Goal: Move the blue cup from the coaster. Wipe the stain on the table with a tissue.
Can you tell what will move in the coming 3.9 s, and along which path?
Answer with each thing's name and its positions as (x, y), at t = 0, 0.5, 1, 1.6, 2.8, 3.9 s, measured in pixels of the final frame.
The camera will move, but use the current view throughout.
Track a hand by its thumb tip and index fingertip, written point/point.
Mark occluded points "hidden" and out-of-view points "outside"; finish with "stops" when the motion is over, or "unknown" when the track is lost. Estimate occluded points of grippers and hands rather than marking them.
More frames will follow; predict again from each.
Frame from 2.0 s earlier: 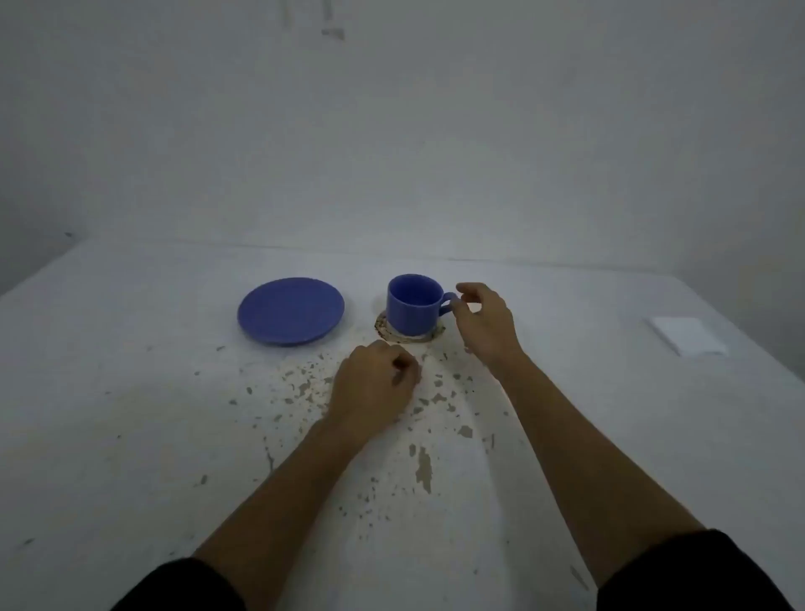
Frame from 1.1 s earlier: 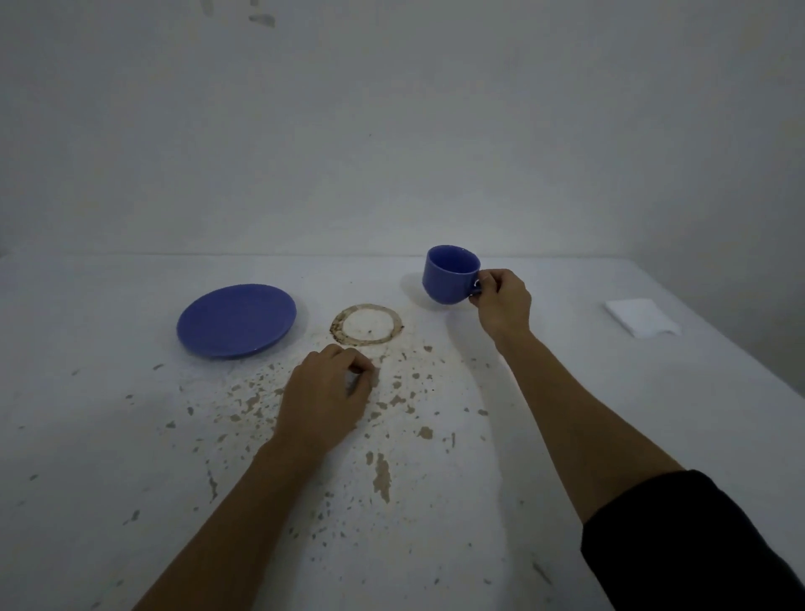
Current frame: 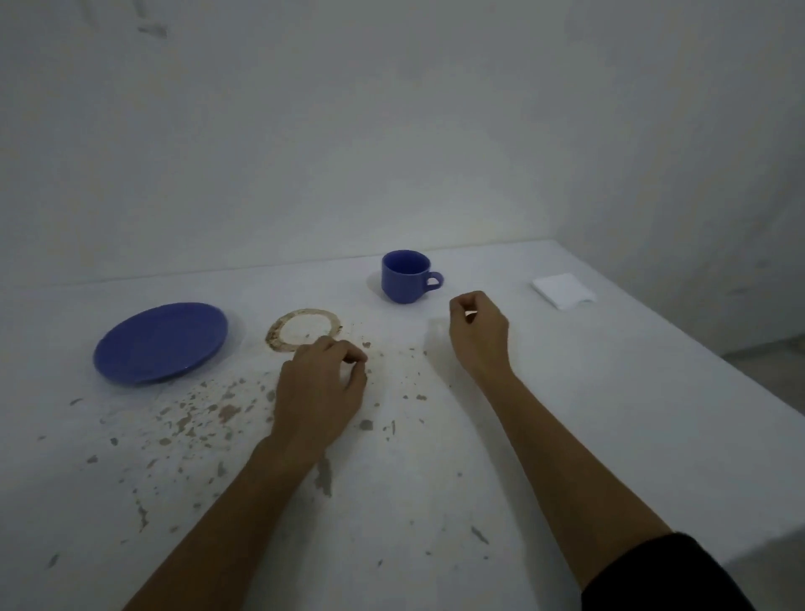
white tissue: (563, 291) (563, 291) (531, 277) (300, 332) (273, 330) (279, 323)
left hand: (361, 355)/(355, 347) (526, 354)/(523, 354) (509, 334)/(510, 332) (283, 323)/(281, 315) (264, 356)/(276, 321) (276, 354)/(283, 325)
right hand: (460, 302)/(457, 304) (558, 306)/(570, 295) (545, 287)/(539, 291) (323, 334)/(316, 343) (348, 338)/(351, 330) (344, 336)/(348, 329)

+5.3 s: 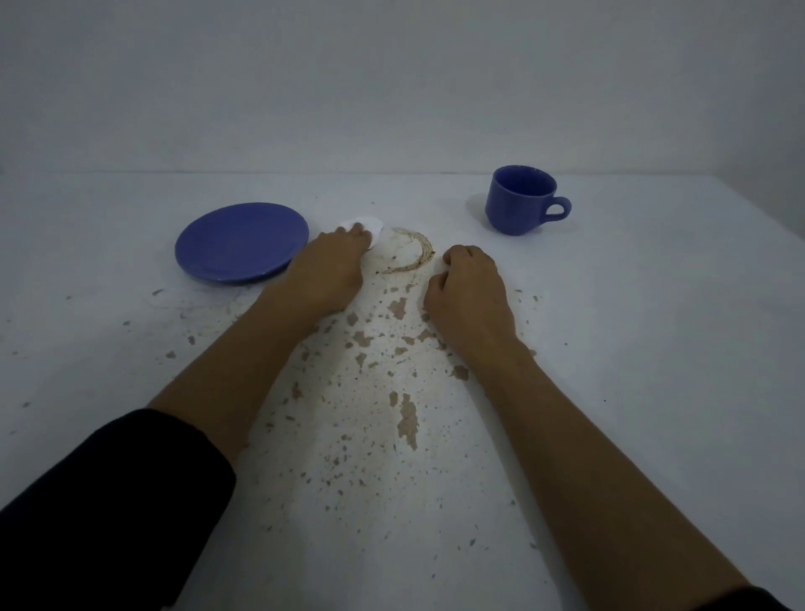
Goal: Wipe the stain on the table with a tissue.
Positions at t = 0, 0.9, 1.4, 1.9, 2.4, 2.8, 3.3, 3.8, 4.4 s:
white tissue: (364, 228) (399, 241) (402, 238) (398, 234) (399, 230) (401, 220) (403, 228) (384, 241) (394, 234)
left hand: (345, 259)/(365, 225) (369, 261)/(390, 241) (371, 257)/(395, 232) (367, 250)/(389, 226) (366, 251)/(391, 222) (363, 240)/(398, 209) (369, 239)/(395, 224) (366, 267)/(379, 254) (374, 254)/(389, 244)

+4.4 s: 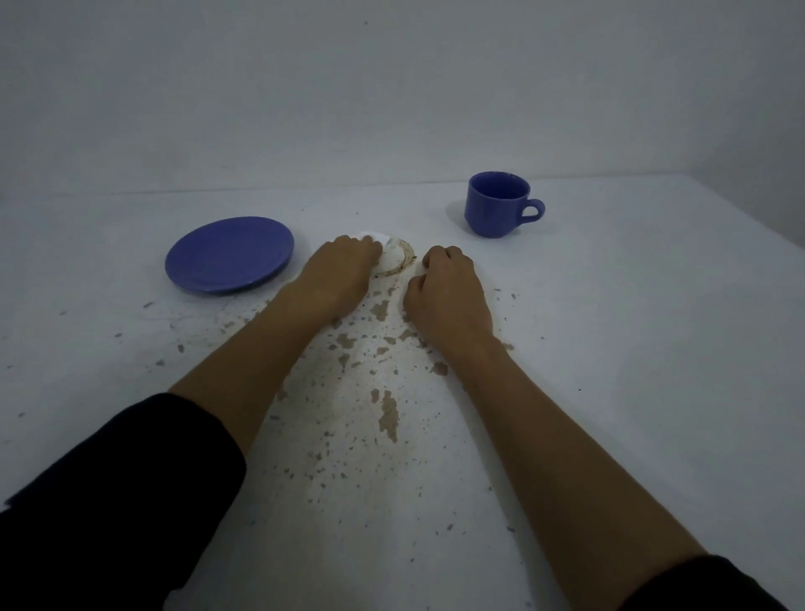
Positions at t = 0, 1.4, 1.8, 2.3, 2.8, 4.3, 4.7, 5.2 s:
white tissue: (375, 239) (355, 255) (346, 249) (351, 250) (354, 245) (401, 261) (444, 189) (394, 242)
left hand: (356, 259)/(372, 249) (328, 252)/(357, 237) (322, 253)/(340, 229) (327, 233)/(335, 211) (294, 230)/(308, 215) (318, 249)/(327, 239) (362, 284)/(368, 268) (362, 288)/(368, 277)
right hand: (415, 268)/(426, 255) (328, 281)/(342, 255) (366, 249)/(356, 247) (346, 248)/(346, 251) (400, 233)/(386, 241) (415, 257)/(414, 264) (442, 229)/(435, 205) (406, 278)/(400, 252)

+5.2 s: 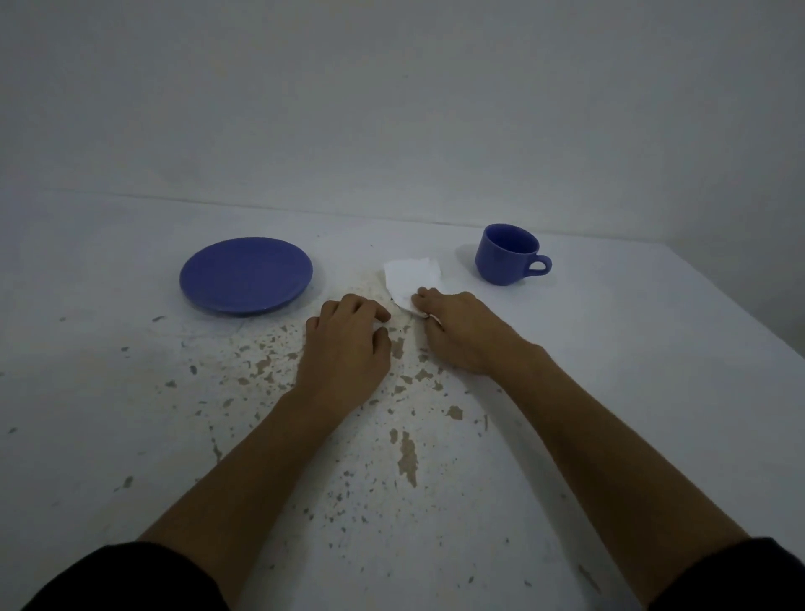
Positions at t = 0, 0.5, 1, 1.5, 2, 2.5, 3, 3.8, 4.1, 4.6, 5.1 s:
white tissue: (411, 281) (394, 276) (382, 276) (370, 271) (370, 266) (415, 276) (423, 275) (366, 282) (381, 265) (438, 271) (380, 275)
left hand: (380, 324)/(385, 313) (380, 324)/(383, 313) (379, 325)/(384, 314) (354, 324)/(352, 293) (355, 338)/(344, 290) (353, 337)/(345, 292) (357, 333)/(347, 291) (360, 340)/(340, 291) (356, 339)/(337, 290) (349, 342)/(338, 295) (356, 334)/(339, 293)
right hand: (421, 317)/(415, 290) (409, 309)/(399, 290) (414, 322)/(393, 289) (399, 324)/(383, 286) (393, 318)/(378, 286) (436, 325)/(423, 288) (422, 323)/(413, 272) (374, 325)/(358, 293) (396, 315)/(376, 271) (449, 306)/(433, 274) (384, 329)/(371, 292)

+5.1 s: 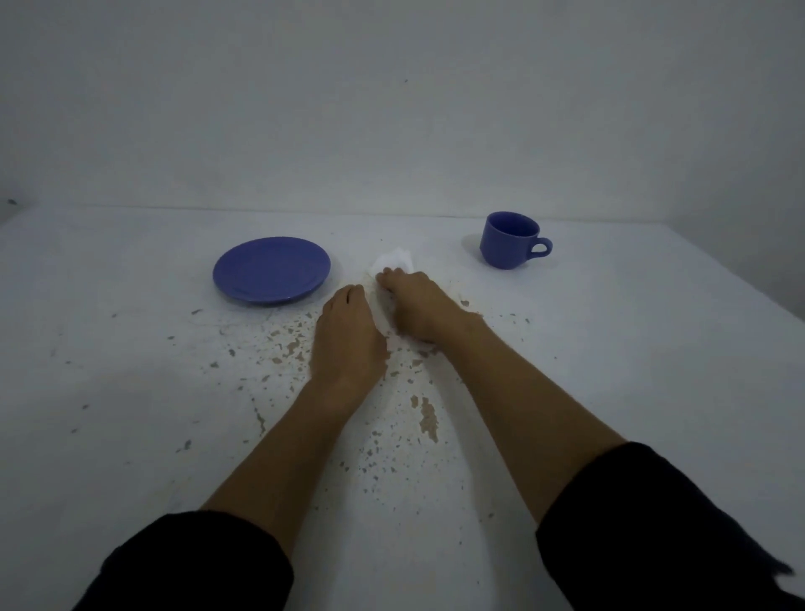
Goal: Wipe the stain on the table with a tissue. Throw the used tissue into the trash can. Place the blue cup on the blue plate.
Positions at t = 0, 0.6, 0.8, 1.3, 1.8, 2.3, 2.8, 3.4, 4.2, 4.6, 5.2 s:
white tissue: (394, 263) (445, 323) (458, 366) (525, 426) outside outside outside hidden hidden hidden hidden
blue plate: (272, 270) (272, 270) (272, 270) (272, 270) (272, 270) (272, 270) (272, 270) (272, 270) (272, 270) (297, 268) (403, 281)
left hand: (375, 317)/(357, 281) (461, 344)/(429, 279) (442, 345)/(433, 322) (476, 380)/(465, 380) outside outside outside (629, 443)/(634, 440) (349, 361)/(352, 354) stops
right hand: (400, 312)/(386, 280) (443, 311)/(422, 285) (449, 339)/(428, 310) (519, 394)/(514, 382) outside outside outside (677, 422)/(655, 427) (323, 275)/(321, 300) (342, 285)/(343, 288) (440, 294)/(443, 302)

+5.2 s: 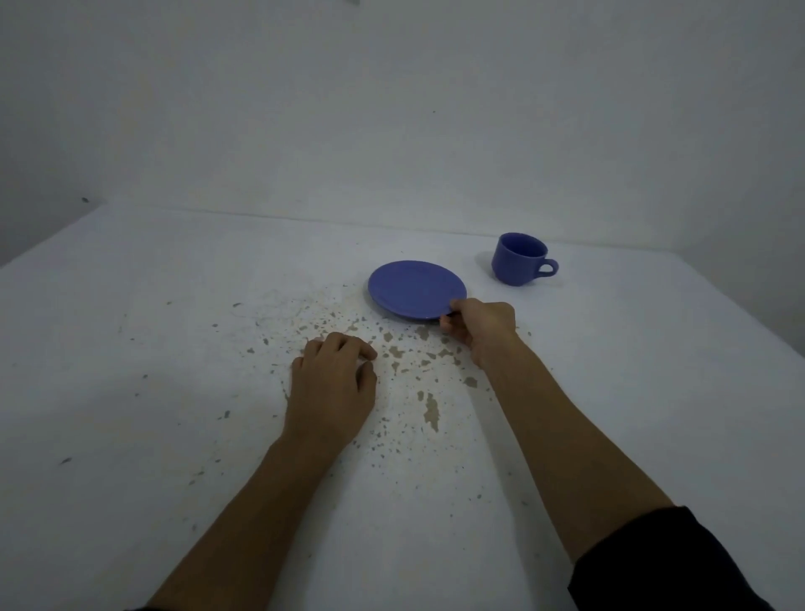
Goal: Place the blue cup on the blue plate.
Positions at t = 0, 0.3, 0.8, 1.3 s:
blue cup: (519, 258) (519, 258) (519, 260) (454, 251)
left hand: (364, 361)/(371, 355) (414, 357)/(416, 347) (446, 356)/(448, 349) (412, 349)/(414, 344)
right hand: (450, 304)/(452, 311) (499, 288)/(508, 292) (549, 267)/(551, 267) (491, 259)/(488, 256)

